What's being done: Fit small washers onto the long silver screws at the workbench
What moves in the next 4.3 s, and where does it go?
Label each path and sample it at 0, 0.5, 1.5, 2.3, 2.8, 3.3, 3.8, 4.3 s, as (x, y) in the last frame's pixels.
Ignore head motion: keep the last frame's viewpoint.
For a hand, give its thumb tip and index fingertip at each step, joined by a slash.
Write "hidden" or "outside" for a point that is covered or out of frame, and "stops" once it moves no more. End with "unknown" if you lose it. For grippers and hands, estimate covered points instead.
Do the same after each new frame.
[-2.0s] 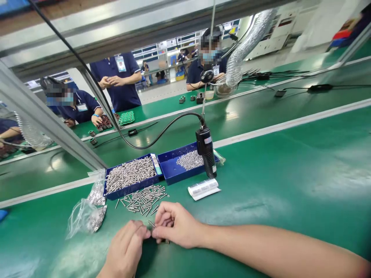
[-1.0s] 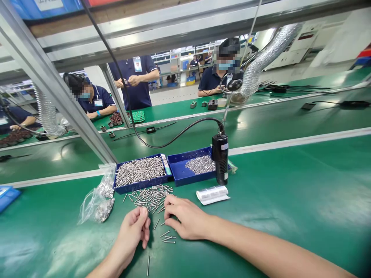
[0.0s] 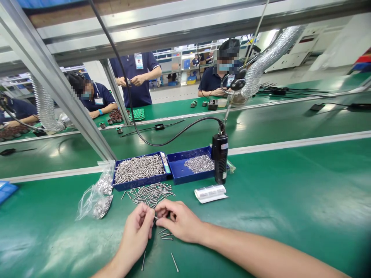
left hand: (153, 208)/(151, 220) (150, 204)/(149, 216) (153, 206)/(154, 215) (154, 209)/(154, 216) (152, 208)/(153, 216) (154, 212)/(156, 213) stops
right hand: (158, 221)/(155, 215) (167, 203)/(160, 199) (161, 209)/(158, 208) (160, 212)/(156, 211) (160, 212)/(156, 214) (158, 216)/(153, 211) (170, 203)/(165, 202) (169, 221)/(158, 218)

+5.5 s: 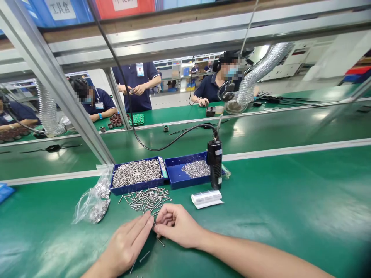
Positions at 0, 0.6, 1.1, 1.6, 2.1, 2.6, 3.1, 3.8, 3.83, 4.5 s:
left hand: (141, 233)/(152, 221) (146, 211)/(147, 208) (149, 217)/(151, 216) (151, 218)/(152, 219) (150, 219)/(151, 218) (149, 218)/(151, 220) (152, 221)/(154, 221) (152, 224)/(156, 222) (152, 224)/(157, 222) (152, 227)/(153, 225)
right hand: (155, 231)/(158, 224) (165, 216)/(160, 219) (167, 216)/(164, 219) (160, 210)/(156, 200) (165, 211)/(158, 204) (176, 231)/(174, 235) (170, 226)/(166, 224) (159, 224)/(160, 224) (159, 225)/(159, 224) (153, 239)/(159, 219)

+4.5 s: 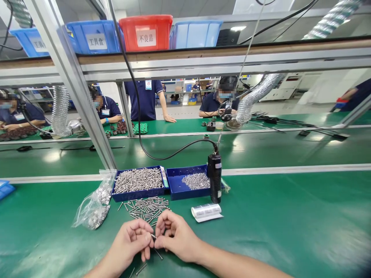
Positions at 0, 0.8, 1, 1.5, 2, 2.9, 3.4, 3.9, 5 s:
long silver screw: (158, 254) (158, 246) (156, 234) (153, 240) (154, 237) hidden hidden hidden hidden
left hand: (153, 234)/(153, 233) (148, 225)/(149, 221) (149, 227)/(150, 221) (155, 235)/(155, 231) (154, 233)/(153, 239) (150, 225)/(152, 228) (174, 255)/(168, 263) outside (90, 214)/(91, 217)
right hand: (153, 247)/(159, 228) (164, 254)/(159, 249) (161, 237)/(154, 226) (159, 241)/(153, 229) (159, 238)/(155, 229) (162, 222)/(163, 223) (163, 233)/(162, 232) (210, 267)/(208, 269) (169, 263)/(168, 257)

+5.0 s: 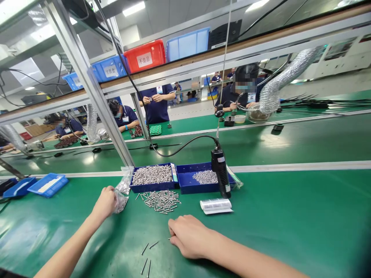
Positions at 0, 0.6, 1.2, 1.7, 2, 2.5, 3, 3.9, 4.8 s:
long silver screw: hidden hidden hidden (164, 211) (165, 211) (164, 215) (163, 220) hidden hidden
left hand: (116, 200)/(116, 203) (161, 204)/(160, 211) (162, 205)/(163, 214) (163, 210)/(163, 220) (163, 211)/(163, 221) (165, 215)/(162, 224) (163, 220)/(160, 227) (157, 202)/(156, 207) (158, 206)/(159, 207)
right hand: (175, 241)/(175, 237) (170, 212)/(172, 217) (167, 209)/(169, 207) (168, 211)/(167, 212) (168, 211)/(166, 213) (169, 214)/(167, 216) (166, 219)/(164, 222) (173, 212)/(168, 213) (170, 211)/(163, 210)

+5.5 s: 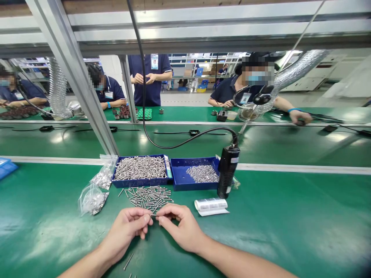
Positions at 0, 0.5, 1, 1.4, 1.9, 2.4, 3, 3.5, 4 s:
left hand: (152, 217)/(153, 216) (155, 223)/(156, 220) (153, 218)/(154, 215) (151, 217)/(153, 213) (153, 221)/(158, 216) (150, 221)/(157, 212) (139, 200)/(139, 197) (141, 206)/(142, 200) (143, 206)/(143, 202)
right hand: (160, 218)/(157, 220) (157, 228)/(156, 225) (160, 223)/(157, 225) (160, 220)/(159, 223) (158, 229)/(158, 228) (158, 222)/(154, 218) (143, 265)/(133, 259) (156, 247)/(136, 241) (149, 237)/(140, 235)

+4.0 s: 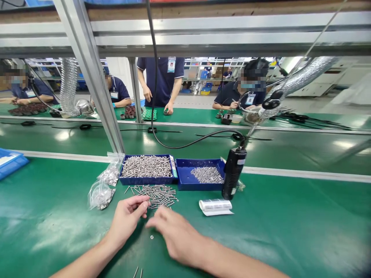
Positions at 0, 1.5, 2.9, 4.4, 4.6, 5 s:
long silver screw: hidden (161, 205) (153, 208) hidden hidden hidden
long silver screw: (141, 273) (141, 273) (141, 273) (155, 257) stops
left hand: (151, 202)/(150, 199) (145, 198)/(146, 193) (151, 205)/(148, 196) (153, 194)/(154, 195) stops
right hand: (157, 232)/(148, 230) (160, 209)/(155, 206) (156, 212)/(152, 211) (156, 266)/(160, 261) (156, 274)/(160, 263) (154, 271)/(156, 259)

